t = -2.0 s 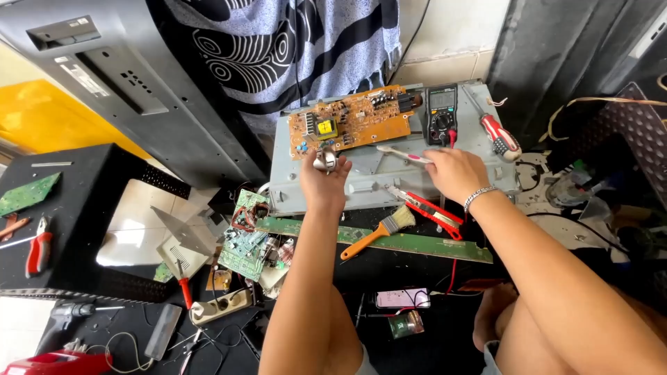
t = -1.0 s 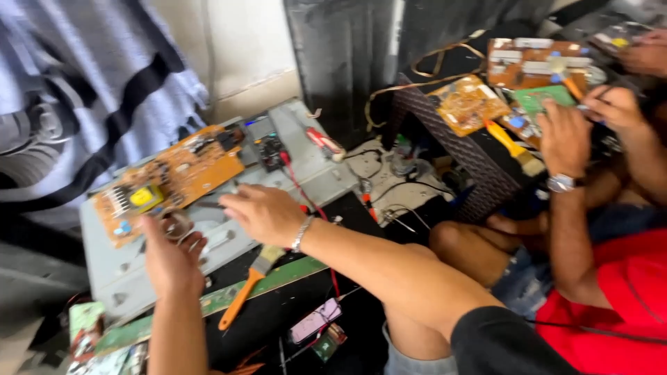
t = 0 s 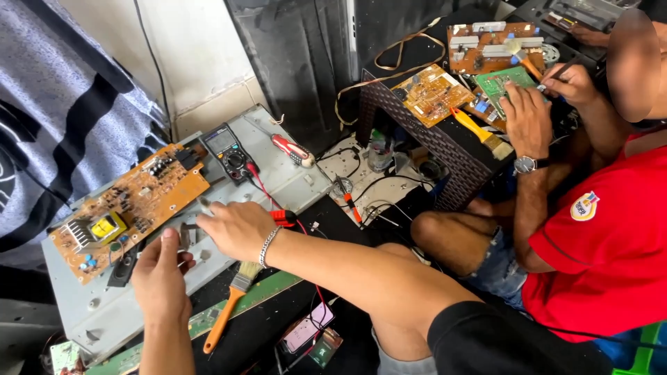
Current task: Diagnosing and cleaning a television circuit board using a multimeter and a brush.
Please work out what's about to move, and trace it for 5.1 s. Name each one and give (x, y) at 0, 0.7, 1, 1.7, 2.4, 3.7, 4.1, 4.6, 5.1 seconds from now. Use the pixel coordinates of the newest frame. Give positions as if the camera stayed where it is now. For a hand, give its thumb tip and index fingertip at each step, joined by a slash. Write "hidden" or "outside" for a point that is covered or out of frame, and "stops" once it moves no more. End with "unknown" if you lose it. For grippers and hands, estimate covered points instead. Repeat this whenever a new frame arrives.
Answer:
red utility knife: (245, 222) (242, 226) (241, 226) (232, 226) (232, 234) (246, 228) (244, 229) (244, 238) (238, 237)
left hand: (166, 233)/(178, 235) (167, 229)/(173, 236) (165, 232)/(175, 236) (164, 227)/(180, 230) (160, 228)/(180, 231) (166, 232)/(172, 230) (173, 233)/(179, 232) (166, 234)/(176, 233) (163, 235)/(165, 230)
right hand: (213, 226)/(211, 223) (207, 228)/(200, 230) (207, 227)/(204, 230) (202, 225)/(206, 228) (204, 237)/(205, 242) (214, 226)/(204, 227) (216, 233)/(203, 234) (208, 237)/(196, 237) (208, 237)/(183, 235)

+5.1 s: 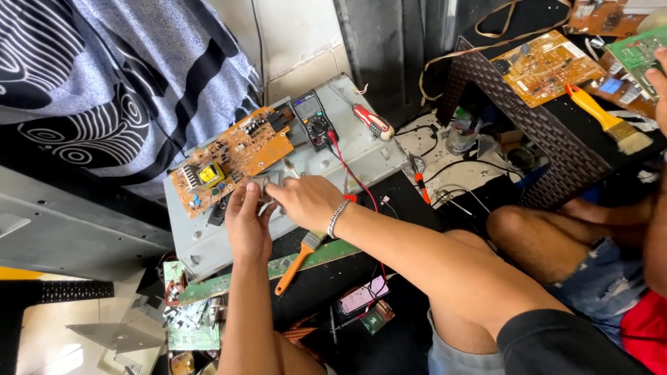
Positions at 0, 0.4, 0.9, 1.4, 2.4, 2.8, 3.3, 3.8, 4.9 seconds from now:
red utility knife: (313, 195) (304, 199) (301, 184) (322, 178) (331, 183) (327, 187) (326, 185) (325, 188) (329, 184)
left hand: (251, 183)/(252, 180) (252, 182)/(244, 174) (229, 181)/(250, 176) (217, 183)/(262, 200) (256, 177)/(269, 199) (256, 177)/(266, 202) stops
right hand: (286, 192)/(266, 187) (277, 197)/(267, 197) (278, 179)/(283, 181) (282, 182)/(277, 182) (291, 180)/(288, 182) (290, 189)/(288, 194) (285, 184)/(288, 188) (285, 185)/(289, 189) (283, 187)/(283, 186)

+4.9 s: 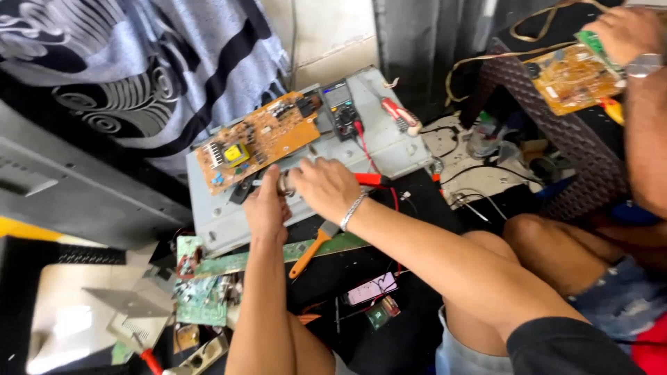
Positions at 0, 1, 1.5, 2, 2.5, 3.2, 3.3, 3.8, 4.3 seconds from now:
small round metal cup: (285, 184) (281, 184) (280, 186) (280, 186) (279, 165) (282, 163) (282, 163) (269, 162) (264, 159)
red utility knife: (348, 179) (345, 172) (342, 179) (343, 178) (333, 156) (334, 162) (333, 162) (337, 156) (337, 165)
left hand: (272, 167)/(280, 192) (255, 161)/(278, 190) (257, 161)/(274, 193) (257, 162)/(276, 195) (266, 166)/(276, 158) (299, 174)/(264, 155) (299, 173)/(259, 148) (289, 171)/(252, 151) (273, 167)/(250, 157)
right hand: (302, 177)/(302, 177) (301, 172)/(290, 174) (296, 184)/(292, 184) (292, 184)/(290, 181) (309, 146)/(307, 142) (308, 152)/(304, 149) (308, 152)/(304, 148) (328, 129)/(331, 129) (328, 163)/(329, 150)

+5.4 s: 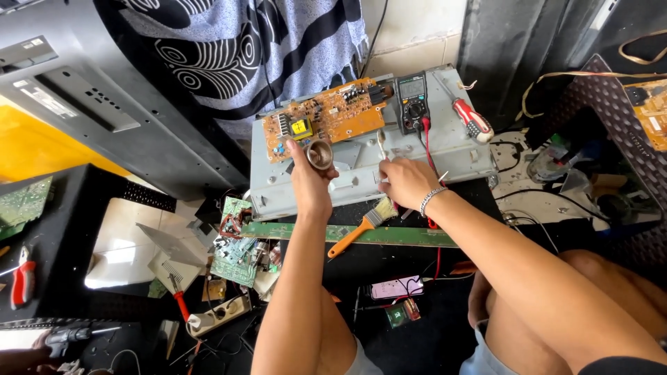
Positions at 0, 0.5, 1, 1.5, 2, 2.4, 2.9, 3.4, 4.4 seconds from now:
small round metal cup: (319, 155) (324, 159) (323, 161) (332, 163) (322, 160) (327, 153) (308, 155) (314, 153) (330, 155)
pink and white toothbrush: (386, 167) (363, 163) (357, 175) (368, 161) (361, 179) (366, 178) (407, 162) (371, 194) (371, 194)
red utility knife: hidden (418, 172) (418, 172) (418, 172) (418, 172) (418, 172) (418, 172) (418, 172) (395, 158)
left hand: (288, 137)/(329, 143) (302, 134)/(323, 161) (303, 132)/(321, 155) (320, 134)/(332, 161) (304, 139)/(319, 154) (315, 139)/(322, 148) (286, 148)/(299, 154) (294, 145)/(302, 155) (318, 143)/(326, 155)
right hand: (384, 183)/(386, 179) (393, 168)/(384, 163) (370, 183)/(360, 184) (383, 171)/(371, 167) (363, 181)/(360, 187) (367, 182)/(365, 181) (409, 171)/(409, 162) (387, 172)/(389, 162) (381, 153)/(385, 153)

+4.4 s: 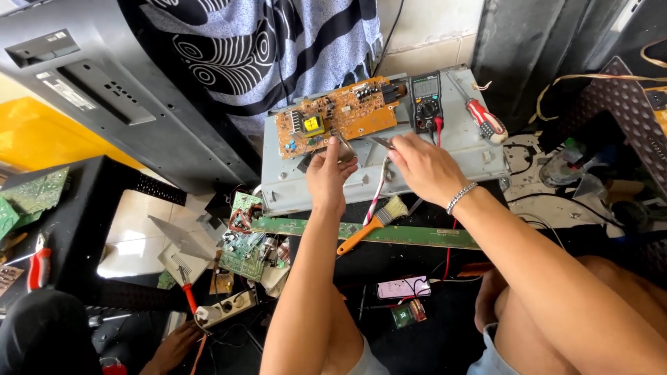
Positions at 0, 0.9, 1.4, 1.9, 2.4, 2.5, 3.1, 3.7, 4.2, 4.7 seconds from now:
small round metal cup: (343, 152) (362, 156) (364, 158) (362, 156) (366, 159) (365, 158) (365, 157) (367, 158) stops
red utility knife: (409, 155) (428, 168) (426, 173) (407, 177) (425, 178) stops
left hand: (331, 140)/(338, 152) (355, 143)/(361, 152) (357, 142)/(362, 156) (356, 144)/(359, 146) (354, 148)/(364, 139) (353, 146)/(363, 137) (353, 149)/(363, 138) (353, 149)/(363, 138) (362, 150)/(367, 145) (361, 150)/(368, 144)
right hand: (394, 150)/(398, 151) (397, 159)/(378, 158) (398, 161)/(378, 158) (388, 168)/(372, 161) (397, 166)/(385, 159) (397, 167)/(386, 158) (392, 172)/(382, 167) (400, 167)/(389, 160) (403, 162)/(392, 158) (398, 168)/(392, 162)

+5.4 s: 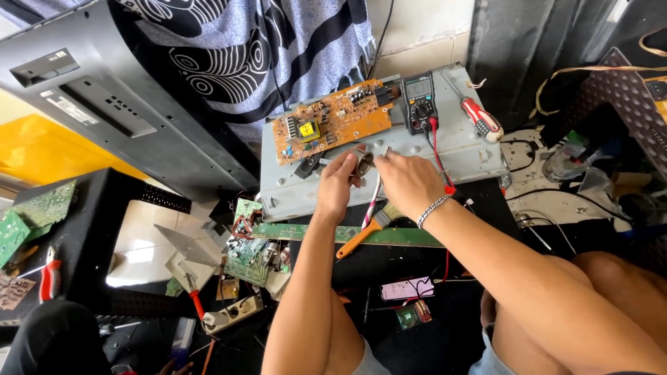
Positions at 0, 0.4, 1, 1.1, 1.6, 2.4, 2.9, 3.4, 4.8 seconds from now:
red utility knife: (415, 179) (400, 184) (415, 178) (409, 181) (412, 179) (401, 182) (403, 180) (404, 179) (415, 178)
right hand: (392, 169)/(383, 163) (381, 177)/(374, 173) (391, 166)/(385, 163) (386, 172)/(377, 169) (389, 169)/(382, 165) (383, 170)/(379, 169) (385, 169)/(381, 172) (386, 168)/(382, 171) (389, 167)/(383, 165)

